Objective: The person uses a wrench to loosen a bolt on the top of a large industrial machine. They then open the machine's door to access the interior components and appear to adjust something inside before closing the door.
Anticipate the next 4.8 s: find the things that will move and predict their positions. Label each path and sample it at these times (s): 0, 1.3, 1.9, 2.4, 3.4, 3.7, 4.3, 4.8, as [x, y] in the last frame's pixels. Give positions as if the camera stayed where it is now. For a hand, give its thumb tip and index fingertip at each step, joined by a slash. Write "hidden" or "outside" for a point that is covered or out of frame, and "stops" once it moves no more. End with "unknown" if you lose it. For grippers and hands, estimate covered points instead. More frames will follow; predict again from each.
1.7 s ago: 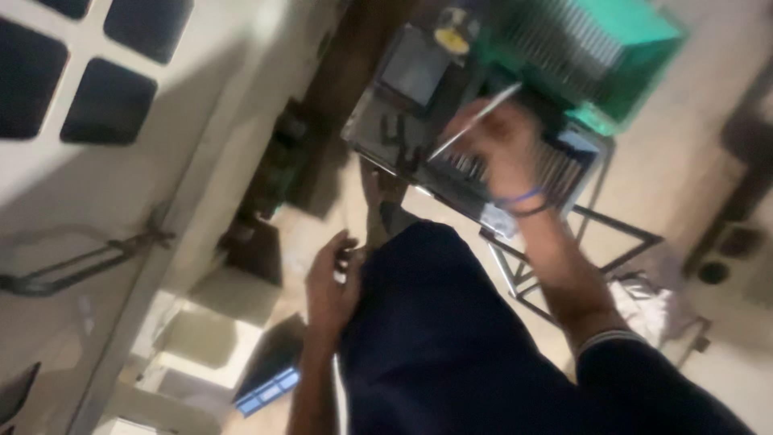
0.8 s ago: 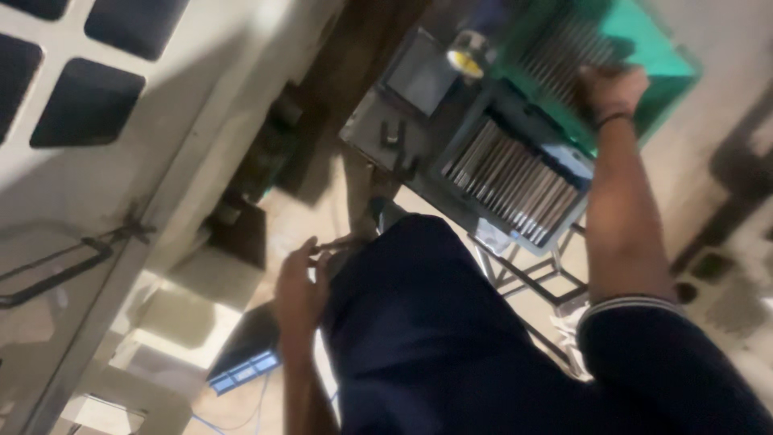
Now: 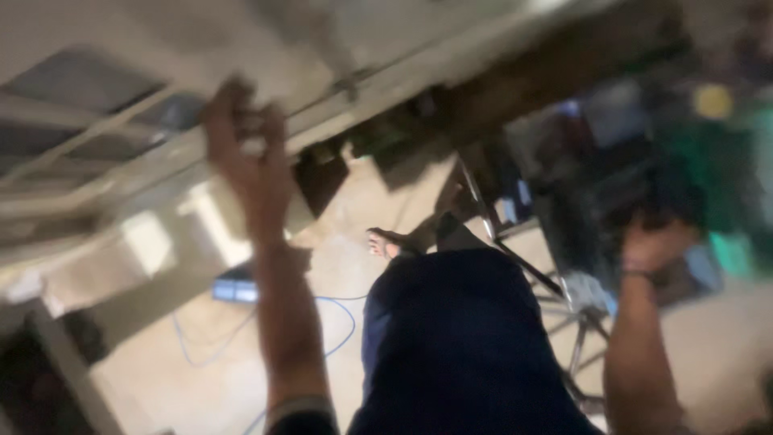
short steel rod: hidden [216, 46] [210, 39] hidden hidden hidden [254, 73] [255, 66]
steel rod: hidden [318, 83] [321, 97] [318, 81] [324, 95] [328, 99] [331, 105] [335, 106]
left hand: [273, 109]/[244, 84] [257, 62]/[186, 10] [242, 37]/[179, 1] [257, 43]/outside [291, 65]/outside [297, 61]/outside [297, 64]/[212, 9] [298, 65]/[215, 9]
right hand: [639, 209]/[669, 211] [324, 64]/[300, 48] [308, 62]/[293, 52] [300, 71]/[289, 40] [298, 83]/[288, 37] [303, 81]/[290, 41] [306, 90]/[290, 57] [309, 85]/[297, 62]

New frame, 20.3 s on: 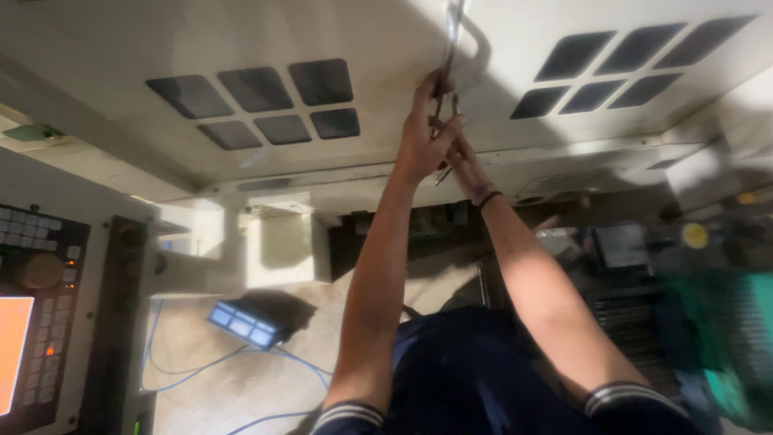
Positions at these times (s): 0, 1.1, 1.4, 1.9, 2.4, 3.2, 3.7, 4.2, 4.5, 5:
short steel rod: [438, 110] [435, 113] [435, 111] [435, 112] [440, 111] [438, 95] [421, 80] [415, 83] [415, 81] [418, 76]
steel rod: [447, 170] [446, 173] [445, 171] [446, 172] [448, 171] [448, 160] [436, 150] [432, 154] [435, 152] [436, 147]
left hand: [460, 117]/[440, 71] [458, 120]/[434, 74] [458, 120]/[435, 73] [458, 120]/[435, 74] [461, 117]/[438, 69] [457, 97]/[430, 57] [439, 90]/[419, 43] [435, 92]/[420, 46] [437, 83]/[419, 45] [444, 77]/[421, 40]
right hand: [443, 139]/[438, 121] [440, 143]/[438, 120] [439, 143]/[437, 123] [439, 144]/[436, 122] [446, 144]/[439, 121] [447, 135]/[439, 110] [435, 126]/[431, 104] [437, 128]/[440, 107] [438, 125]/[442, 105] [439, 125]/[430, 102]

